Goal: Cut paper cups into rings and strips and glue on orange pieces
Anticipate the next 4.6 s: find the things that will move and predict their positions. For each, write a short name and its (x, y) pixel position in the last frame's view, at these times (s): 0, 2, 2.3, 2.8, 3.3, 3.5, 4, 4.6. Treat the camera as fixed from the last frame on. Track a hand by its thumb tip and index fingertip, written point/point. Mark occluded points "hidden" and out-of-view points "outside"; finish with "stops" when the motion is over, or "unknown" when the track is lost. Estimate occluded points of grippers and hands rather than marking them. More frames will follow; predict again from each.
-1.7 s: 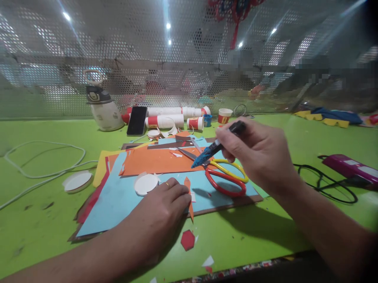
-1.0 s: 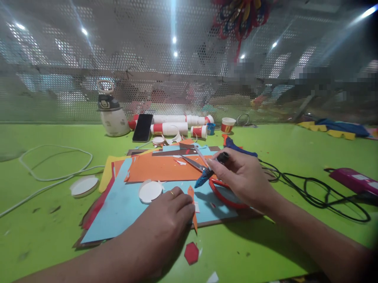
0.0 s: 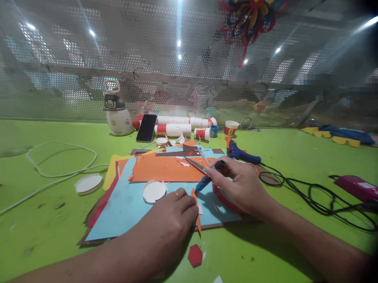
black pen with blue tip: (210, 176) (219, 124) stops
orange paper strip: (197, 211) (197, 211) (197, 211) (197, 211) (195, 208) (193, 207) (192, 205) (199, 197)
left hand: (194, 222)/(200, 224) (195, 214)/(199, 218) (192, 217)/(200, 210) (168, 173)/(173, 176) (164, 168)/(167, 170) (168, 173)/(172, 178) (149, 169)/(145, 179) (153, 184)/(156, 176)
right hand: (207, 169)/(218, 180) (217, 115)/(220, 115) (220, 122)/(222, 122) (196, 200)/(191, 183) (192, 213)/(183, 183) (187, 204)/(183, 185) (191, 216)/(180, 188) (191, 204)/(186, 168)

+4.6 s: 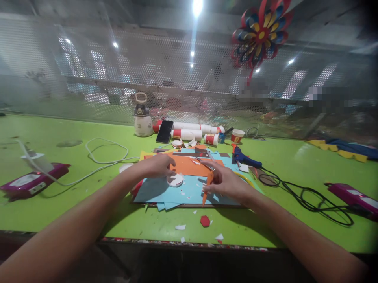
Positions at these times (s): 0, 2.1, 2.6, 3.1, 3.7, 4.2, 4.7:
orange paper strip: (208, 186) (132, 166) stops
white paper cup bottom: (175, 180) (184, 182) (171, 154) (169, 180) stops
red paper cup scrap: hidden hidden hidden hidden (199, 157) (190, 169) (174, 150)
left hand: (174, 173)/(175, 169) (181, 178)/(180, 173) (165, 155)/(166, 155) (165, 173)/(164, 173) (170, 157)/(173, 160) (194, 160)/(192, 167) (175, 145)/(174, 150)

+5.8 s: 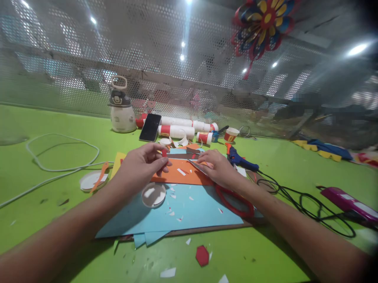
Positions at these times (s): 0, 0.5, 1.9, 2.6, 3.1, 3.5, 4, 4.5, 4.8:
red paper cup scrap: (165, 161) (162, 160) (166, 159) (174, 169) (198, 170) (197, 174) (186, 178) (167, 160) (167, 161)
red paper cup scrap: hidden hidden (193, 159) (197, 170) (199, 170) (199, 173) hidden hidden hidden
left hand: (171, 158)/(168, 153) (170, 156)/(167, 159) (172, 164)/(171, 164) (179, 172)/(182, 163) (201, 172)/(198, 175) (198, 179)/(193, 184) (193, 176)/(184, 184) (171, 162)/(168, 163) (170, 163)/(169, 165)
right hand: (197, 164)/(196, 163) (197, 170)/(197, 168) (190, 162)/(190, 158) (197, 174)/(195, 177) (198, 176)/(200, 179) (194, 182)/(199, 188) (191, 188)/(195, 194) (191, 160)/(189, 155) (191, 164)/(188, 159)

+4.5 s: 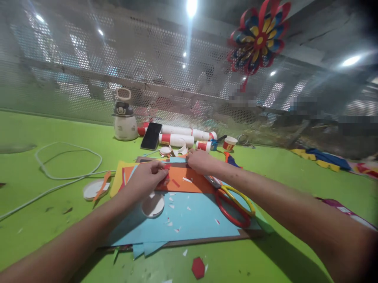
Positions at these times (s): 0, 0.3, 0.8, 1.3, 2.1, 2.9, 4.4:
red and yellow scissors: (220, 188) (220, 188) (220, 188) (220, 188) (219, 187) (232, 184) (217, 211)
red paper cup scrap: (167, 171) (166, 171) (176, 179) (178, 183) (177, 171) (175, 173) (186, 180)
left hand: (171, 172)/(168, 173) (169, 173)/(168, 175) (179, 183)/(175, 186) (183, 183)/(178, 189) (181, 174)/(176, 178) (179, 167)/(171, 171) (189, 173)/(187, 181)
right hand: (189, 169)/(188, 164) (190, 173)/(187, 168) (196, 163)/(196, 160) (195, 179)/(197, 176) (233, 203)/(218, 182) (230, 193)/(223, 182) (211, 223)/(203, 215)

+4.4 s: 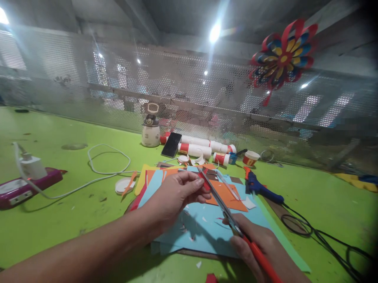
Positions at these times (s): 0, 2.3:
red paper cup scrap: (204, 186) (190, 165)
left hand: (208, 180)/(205, 187) (192, 159)/(186, 166)

